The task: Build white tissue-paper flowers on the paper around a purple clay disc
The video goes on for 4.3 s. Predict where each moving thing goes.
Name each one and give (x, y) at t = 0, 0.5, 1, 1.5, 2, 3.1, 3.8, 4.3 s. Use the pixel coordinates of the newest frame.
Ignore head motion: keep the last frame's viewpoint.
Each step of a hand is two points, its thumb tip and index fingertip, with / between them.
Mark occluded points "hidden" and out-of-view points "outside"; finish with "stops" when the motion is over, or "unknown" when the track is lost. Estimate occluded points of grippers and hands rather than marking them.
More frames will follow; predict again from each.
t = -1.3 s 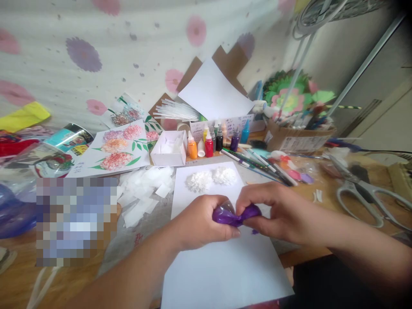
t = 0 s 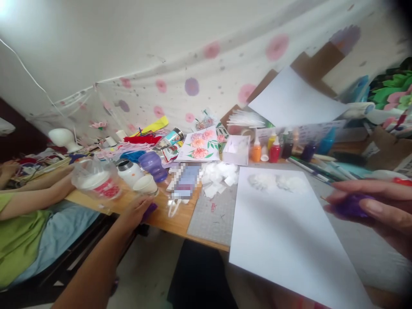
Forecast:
small purple clay piece: (350, 194) (334, 203) (330, 202) (315, 203) (300, 185) hidden hidden (272, 183)
purple clay lump in plastic wrap: (149, 210) (151, 208) (155, 203) stops
left hand: (156, 195)/(154, 205) (158, 199)/(156, 197) (268, 173)/(279, 174) (307, 164)/(346, 173) (273, 149)/(314, 152) (256, 158)/(294, 160) (256, 158)/(291, 160) (248, 155)/(282, 155)

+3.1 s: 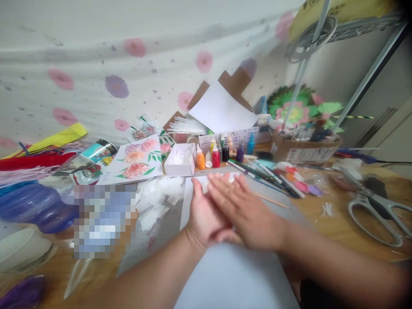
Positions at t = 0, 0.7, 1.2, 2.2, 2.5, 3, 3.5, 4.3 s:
small purple clay piece: hidden hidden (210, 199) hidden hidden (228, 202) (239, 193) (235, 192)
left hand: (192, 174)/(228, 169) (193, 173)/(227, 169) (184, 172)/(219, 165) (188, 172)/(224, 167) (189, 173)/(224, 168) (193, 167)/(221, 162) (235, 190)/(245, 200) (238, 191)/(241, 191)
right hand: (215, 260)/(207, 196) (214, 251)/(205, 200) (216, 239)/(204, 204) (224, 238)/(211, 208) (223, 236)/(212, 204) (231, 208)/(225, 200) (238, 208)/(236, 184) (244, 200)/(241, 190)

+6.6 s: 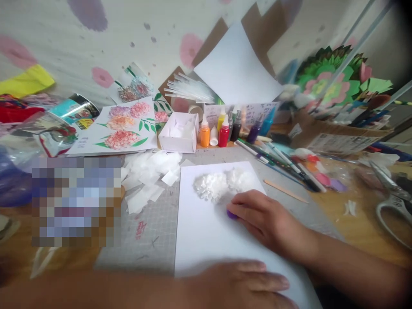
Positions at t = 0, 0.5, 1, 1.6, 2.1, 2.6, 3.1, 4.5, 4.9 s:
left hand: outside outside/(287, 300) (268, 308)/(286, 298) outside/(286, 298) outside/(289, 298) outside outside outside outside
right hand: (243, 218)/(227, 210) (255, 246)/(233, 223) (254, 249)/(230, 222) (245, 249)/(229, 212) (246, 251)/(228, 216) (250, 240)/(231, 204) (253, 248)/(236, 199) (258, 270)/(236, 222) (249, 273)/(230, 222)

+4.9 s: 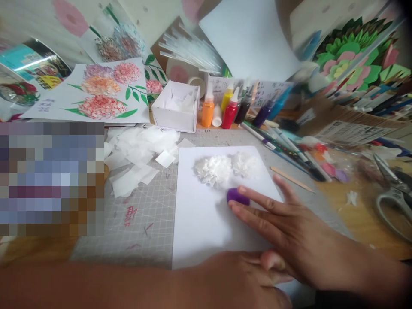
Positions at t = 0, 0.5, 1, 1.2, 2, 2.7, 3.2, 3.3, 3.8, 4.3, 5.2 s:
small purple clay piece: (238, 198) (237, 200) (238, 201) (245, 207) stops
white paper sheet with tissue flowers: (230, 221) (230, 221) (230, 221) (230, 221) (230, 221) (230, 221) (228, 217) (229, 216) (237, 227) (259, 249) (255, 224)
left hand: outside/(285, 308) outside/(284, 304) outside/(284, 304) outside/(284, 305) outside/(284, 306) outside/(295, 307) (221, 303)/(262, 288) outside/(262, 294) outside/(226, 274) outside (261, 280)/(248, 283)
right hand: (256, 264)/(234, 210) (258, 237)/(235, 195) (250, 228)/(231, 196) (245, 231)/(226, 208) (252, 225)/(237, 187) (303, 195)/(293, 194) (278, 285)/(255, 222) (274, 271)/(254, 227) (311, 302)/(282, 301) outside unknown

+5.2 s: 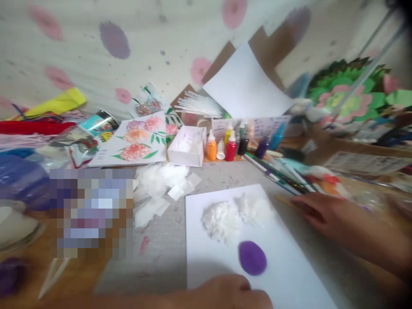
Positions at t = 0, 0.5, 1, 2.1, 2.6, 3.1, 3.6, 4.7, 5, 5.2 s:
wooden stick: hidden hidden hidden (261, 177) (264, 179) (277, 218) (267, 216) (272, 190) (272, 192) (275, 194)
white tissue square: hidden hidden (175, 174) (215, 188) (213, 183) (243, 222) (251, 236) (248, 242) stops
left hand: outside (165, 185)/(165, 167) (178, 177)/(179, 179) (216, 196)/(216, 183) (210, 185)/(211, 180) (237, 220)/(238, 230) (242, 231)/(238, 241) (208, 185)/(209, 175) (203, 183)/(205, 183) (207, 181)/(206, 181)

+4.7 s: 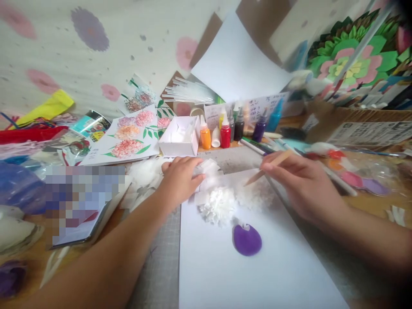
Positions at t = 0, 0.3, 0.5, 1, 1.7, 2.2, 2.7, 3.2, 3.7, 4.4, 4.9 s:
wooden stick: (268, 168) (268, 171) (270, 171) (252, 179) (269, 177) (263, 205) (261, 206) (261, 208) (258, 199) (254, 205) (257, 209)
white tissue square: hidden (199, 171) (200, 170) (226, 190) (233, 196) (233, 212) (235, 228) (235, 234) (240, 229) (245, 231) (242, 233)
left hand: (203, 174)/(204, 164) (198, 173)/(201, 172) (201, 170)/(200, 170) (226, 189)/(226, 179) (231, 200)/(228, 191) (221, 204)/(221, 214) (225, 209)/(222, 222) (229, 220)/(224, 233) (236, 226)/(228, 238) (238, 226)/(233, 233) (221, 236)/(227, 237)
right hand: (263, 166)/(267, 174) (263, 170)/(267, 178) (266, 173)/(269, 180) (252, 173)/(248, 177) (263, 178)/(266, 185) (254, 210)/(260, 217) (255, 210)/(261, 218) (253, 212)/(260, 220) (249, 203)/(254, 211) (250, 206)/(253, 214) (250, 213)/(256, 221)

